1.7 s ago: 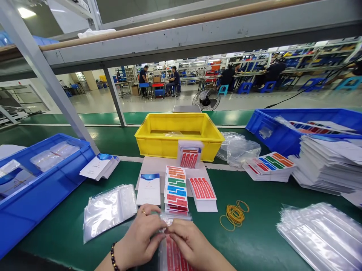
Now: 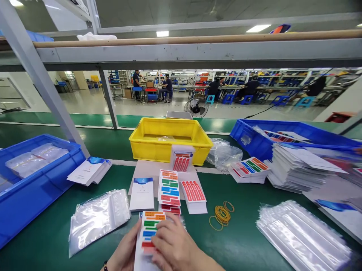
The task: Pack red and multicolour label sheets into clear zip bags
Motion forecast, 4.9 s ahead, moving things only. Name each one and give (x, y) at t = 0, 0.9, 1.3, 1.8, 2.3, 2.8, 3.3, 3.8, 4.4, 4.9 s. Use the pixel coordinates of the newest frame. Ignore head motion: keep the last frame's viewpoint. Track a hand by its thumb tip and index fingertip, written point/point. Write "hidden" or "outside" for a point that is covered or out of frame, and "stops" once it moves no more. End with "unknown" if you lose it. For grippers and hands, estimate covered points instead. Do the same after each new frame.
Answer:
clear zip bag: hidden (192, 239) (192, 239) (192, 239) (181, 243) (171, 245) (173, 251) (174, 254) (172, 244) (167, 246)
white and blue booklet: (145, 252) (166, 229) (168, 228) hidden hidden hidden hidden hidden hidden hidden
multicolour label sheet: (153, 232) (168, 224) (168, 223) (167, 221) (171, 231) (183, 197) (183, 212) (181, 221) hidden hidden
red label sheet: (193, 190) (193, 190) (188, 196) (167, 219) (172, 236) (185, 200) (182, 212) (181, 221) (172, 244) (166, 255)
left hand: (148, 221)/(159, 228) (168, 210)/(170, 216) (165, 206)/(172, 210) (168, 209)/(174, 213) (174, 226)/(179, 227) (168, 230)/(170, 233) (172, 229)/(175, 235) (174, 230)/(176, 237) (171, 220)/(172, 226) (168, 217)/(169, 224)
right hand: (156, 251)/(152, 242) (193, 196)/(192, 198) (191, 208)/(185, 206) (165, 237)/(164, 242) (179, 211)/(170, 206) (197, 193)/(197, 193) (191, 199)/(189, 196) (186, 203)/(185, 198) (177, 219)/(176, 222) (174, 233)/(172, 234)

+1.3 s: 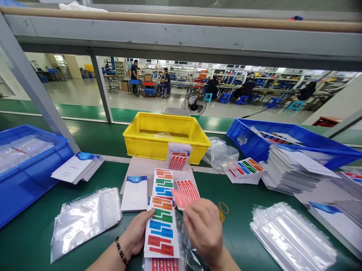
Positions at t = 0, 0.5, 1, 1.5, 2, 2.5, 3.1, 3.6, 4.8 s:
clear zip bag: (187, 252) (187, 252) (174, 252) (163, 252) (165, 260) (166, 263) (164, 252) (159, 255) (164, 255)
multicolour label sheet: (161, 227) (160, 225) (164, 237) (178, 199) (178, 215) (175, 225) hidden hidden hidden
red label sheet: (184, 199) (160, 224) (165, 242) (180, 202) (176, 216) (174, 225) (164, 251) (158, 264) (164, 262)
left hand: (158, 208)/(166, 212) (161, 213)/(168, 216) (168, 232)/(173, 233) (160, 234)/(163, 237) (165, 235)/(168, 241) (168, 235)/(169, 243) (165, 225)/(165, 231) (162, 221)/(162, 228) (164, 224)/(160, 231)
right hand: (187, 212)/(180, 210) (158, 243)/(156, 247) (173, 215)/(164, 209) (193, 196)/(193, 195) (187, 202)/(185, 198) (181, 207)/(180, 199) (171, 223)/(169, 227) (167, 239)/(165, 240) (166, 224)/(167, 232)

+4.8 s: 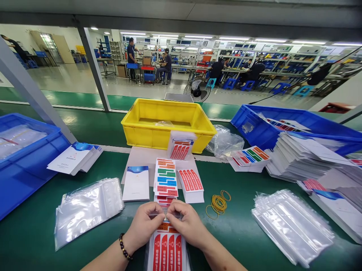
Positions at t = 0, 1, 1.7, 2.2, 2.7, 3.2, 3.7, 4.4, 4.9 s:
clear zip bag: (167, 245) (163, 244) (174, 257) stops
red label sheet: (167, 251) (160, 250) (167, 255) stops
clear zip bag: (89, 210) (89, 210) (97, 221) (139, 227) (148, 228) (151, 239) (136, 247) hidden hidden
white and blue booklet: (136, 183) (136, 183) (136, 183) (136, 183) (136, 183) (136, 183) (136, 183) (132, 225) (143, 234)
multicolour label sheet: (166, 178) (166, 178) (166, 178) (166, 178) (166, 178) (166, 178) (166, 178) (166, 178) (158, 192)
left hand: (167, 214)/(163, 221) (118, 202)/(123, 202) (116, 218)/(110, 232) (157, 216)/(150, 233) (163, 222)/(152, 237) (154, 217)/(154, 219) (133, 236)/(130, 248) (128, 216)/(136, 213) (139, 216)/(151, 221)
right hand: (168, 213)/(170, 221) outside/(143, 231) (153, 233)/(146, 232) (158, 232)/(150, 212) (167, 218)/(167, 231) (168, 231)/(157, 231) (148, 217)/(146, 219) (147, 221)/(141, 215) (162, 211)/(155, 207)

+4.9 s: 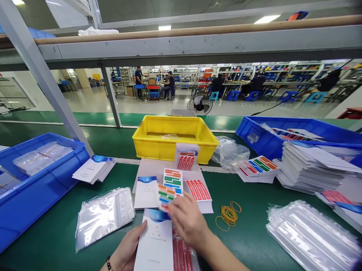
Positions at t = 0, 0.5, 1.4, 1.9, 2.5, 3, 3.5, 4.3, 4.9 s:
clear zip bag: hidden (197, 246) (197, 246) (197, 246) (197, 246) (197, 246) (177, 249) (177, 252) (178, 253)
white and blue booklet: (155, 241) (165, 242) (173, 235) (172, 234) (169, 226) hidden hidden hidden hidden
multicolour label sheet: (167, 198) (163, 240) (172, 232) (171, 231) (169, 223) (170, 223) (181, 211) stops
red label sheet: (199, 190) (196, 190) (196, 189) (197, 189) (207, 193) (170, 219) (181, 208) (180, 210) (182, 211)
left hand: (151, 220)/(162, 227) (166, 224)/(169, 231) (174, 216)/(178, 222) (174, 214)/(177, 221) (168, 208)/(172, 208) (169, 207)/(176, 211) (174, 223)/(178, 226) (175, 223)/(176, 230) (175, 225)/(177, 234)
right hand: (171, 214)/(165, 210) (197, 199)/(195, 193) (191, 193)/(198, 187) (195, 194)/(201, 196) (213, 188)/(215, 183) (175, 215)/(175, 200) (189, 198)/(189, 194) (188, 196)/(190, 187) (190, 198)/(189, 190)

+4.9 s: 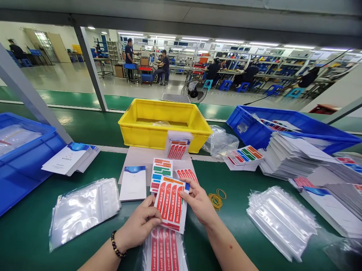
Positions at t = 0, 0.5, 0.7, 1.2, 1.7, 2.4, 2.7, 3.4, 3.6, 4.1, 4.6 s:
clear zip bag: (164, 248) (157, 242) (162, 239) (162, 241) (162, 244) (160, 239) (161, 241) (165, 254) stops
red label sheet: (170, 203) (155, 247) (163, 244) (162, 246) (160, 249) (156, 245) (157, 247) (164, 257) stops
clear zip bag: (85, 211) (85, 211) (85, 211) (85, 211) (85, 211) (85, 211) (85, 211) (111, 231) (132, 232) (138, 232) (158, 236)
left hand: (162, 220)/(164, 228) (158, 207)/(159, 213) (159, 207)/(157, 202) (162, 210)/(157, 215) (163, 213)/(159, 220) (138, 198)/(145, 196) (112, 204)/(115, 205) (119, 225)/(112, 242) (144, 225)/(135, 242) (154, 220)/(145, 236) (154, 223)/(143, 238)
right hand: (179, 191)/(179, 181) (166, 224)/(163, 224) (169, 210)/(164, 204) (167, 209)/(168, 214) (164, 214)/(165, 220) outside/(141, 223) outside/(141, 224) (149, 233)/(143, 218) (150, 229)/(142, 211) (155, 225)/(155, 236) (166, 210)/(166, 225)

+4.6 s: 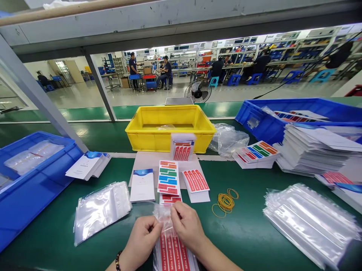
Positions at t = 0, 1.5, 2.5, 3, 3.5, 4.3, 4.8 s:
clear zip bag: (164, 230) hidden (183, 232) stops
white and blue booklet: (143, 185) (135, 220) (151, 236) (168, 223) (167, 217) hidden hidden
multicolour label sheet: (168, 178) (168, 178) (152, 232) (166, 219) (164, 214) (168, 218) (170, 223)
red label sheet: (195, 181) (195, 181) (193, 180) (195, 180) (198, 175) (168, 215) (170, 220)
left hand: (162, 220)/(152, 234) (130, 207)/(142, 214) (150, 214)/(155, 222) (165, 200)/(171, 206) (162, 199)/(167, 201) (167, 206)/(173, 210) (171, 214)/(178, 216)
right hand: (172, 208)/(173, 222) (142, 229)/(140, 226) (192, 187)/(190, 182) (196, 181)/(200, 177) (206, 173)/(205, 180) (181, 197)/(180, 195) (180, 196)/(183, 201)

